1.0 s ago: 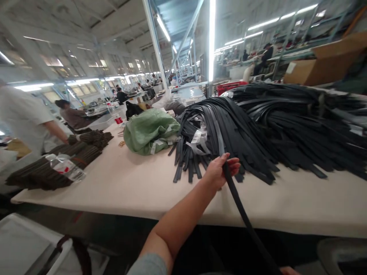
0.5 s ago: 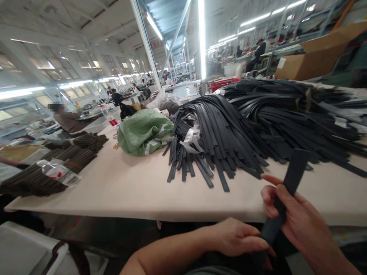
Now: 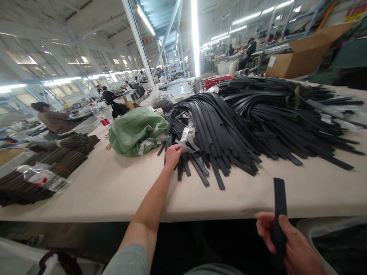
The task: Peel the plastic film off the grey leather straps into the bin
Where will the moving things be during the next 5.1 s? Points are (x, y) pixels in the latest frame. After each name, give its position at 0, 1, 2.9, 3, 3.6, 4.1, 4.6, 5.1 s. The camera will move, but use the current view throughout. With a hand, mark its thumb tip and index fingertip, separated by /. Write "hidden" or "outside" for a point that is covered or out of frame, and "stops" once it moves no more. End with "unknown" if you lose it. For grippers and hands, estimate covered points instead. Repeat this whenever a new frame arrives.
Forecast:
dark grey leather strap: (280, 222) (208, 187) (164, 250) (159, 250) (150, 249) (157, 241) (169, 238) (150, 244)
clear plastic film sleeve: (184, 142) (200, 195) (49, 263) (45, 265) (100, 267) (125, 256) (134, 248) (134, 245)
left hand: (184, 149)/(185, 149) (209, 217)/(213, 218) unknown
right hand: (276, 212)/(256, 217) (204, 199)/(206, 206) (191, 259)/(192, 272) (188, 261)/(190, 273) (159, 248)/(159, 248) (164, 240)/(161, 228) unknown

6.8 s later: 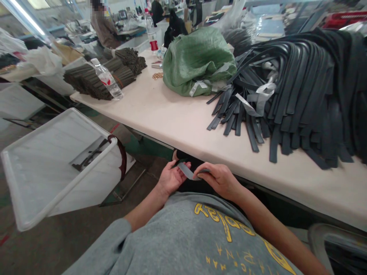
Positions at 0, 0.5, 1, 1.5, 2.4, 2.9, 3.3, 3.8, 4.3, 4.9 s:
dark grey leather strap: (188, 172) (171, 189) (228, 183) (327, 228) hidden hidden hidden hidden hidden hidden
clear plastic film sleeve: (186, 170) (171, 189) (224, 192) (311, 236) hidden hidden hidden hidden hidden hidden
dark grey leather strap: hidden hidden hidden hidden hidden (334, 140) (288, 182) outside outside (243, 154)
clear plastic film sleeve: hidden hidden hidden hidden (248, 104) (248, 104) (248, 104) (248, 104) (261, 100) (220, 145)
left hand: (175, 162)/(183, 162) (152, 150)/(155, 148) (213, 174)/(218, 164) (274, 224)/(270, 227) unknown
right hand: (198, 174)/(195, 177) (217, 175)/(213, 182) (256, 151)/(239, 150) outside (324, 152)/(330, 155) (319, 172)/(309, 184) unknown

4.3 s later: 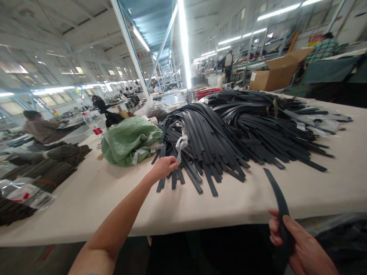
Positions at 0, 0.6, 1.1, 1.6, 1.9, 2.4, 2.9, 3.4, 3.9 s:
dark grey leather strap: (283, 218) (178, 215) (158, 195) (155, 192) (156, 194) (162, 188) (157, 197) (161, 195) (161, 194)
clear plastic film sleeve: (180, 151) (161, 214) (166, 243) (164, 229) (164, 224) (165, 220) (167, 214) (165, 232) (164, 236)
left hand: (177, 163)/(176, 168) (160, 219)/(163, 223) (167, 247)/(170, 233) (176, 274)/(177, 266) (174, 271)/(173, 255) (167, 249)/(168, 242) (168, 227)/(170, 216) (165, 242)/(164, 241) outside
right hand: (280, 215)/(270, 212) (169, 209)/(165, 214) (153, 201)/(154, 205) (152, 199)/(152, 202) (153, 202)/(154, 204) (160, 196)/(161, 197) (155, 205)/(159, 210) (160, 203)/(160, 207) (160, 203)/(161, 205)

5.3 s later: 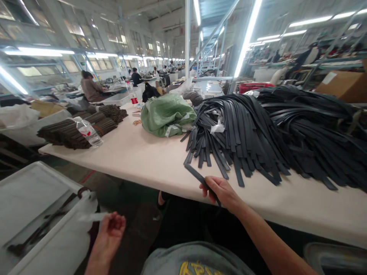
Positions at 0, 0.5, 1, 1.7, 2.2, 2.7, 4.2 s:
dark grey leather strap: (205, 183) (189, 202) (182, 199) (183, 199) (174, 199) (165, 197) (169, 251)
clear plastic film sleeve: (95, 218) (161, 196) (161, 200) (147, 207) (148, 203) (156, 201) (169, 251)
left hand: (111, 212)/(111, 214) (170, 195)/(173, 197) (173, 197)/(174, 200) (161, 200)/(162, 202) (164, 198)/(165, 199) (165, 198)/(165, 199) (124, 202)/(126, 197)
right hand: (204, 177)/(202, 187) (192, 191)/(189, 186) (183, 190)/(181, 183) (192, 197)/(187, 187) (180, 196)/(174, 186) (174, 197)/(169, 190) (221, 232)/(217, 241)

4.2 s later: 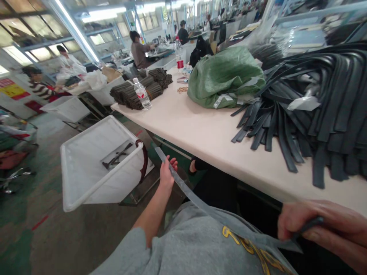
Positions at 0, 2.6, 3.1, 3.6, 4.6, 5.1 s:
dark grey leather strap: hidden outside outside (324, 201) outside outside
clear plastic film sleeve: hidden (331, 99) (331, 99) (331, 99) (321, 100) (301, 99)
right hand: (292, 224)/(284, 230) outside outside (311, 271)/(297, 247) outside outside

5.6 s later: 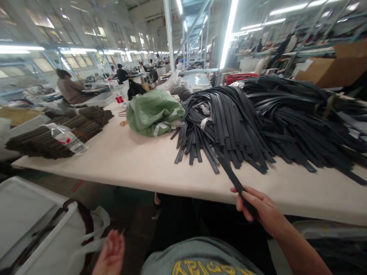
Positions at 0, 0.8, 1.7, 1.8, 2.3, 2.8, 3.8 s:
dark grey leather strap: (240, 189) (174, 207) (168, 204) (169, 200) (167, 207) (166, 210) (164, 205)
clear plastic film sleeve: (179, 147) (147, 191) (145, 195) (141, 194) (145, 197) (143, 202) (144, 205)
right hand: (240, 192)/(231, 192) (185, 217)/(187, 228) (177, 211)/(178, 220) (178, 209)/(178, 218) (176, 215)/(175, 224) (172, 217)/(172, 226) (170, 204)/(165, 195)

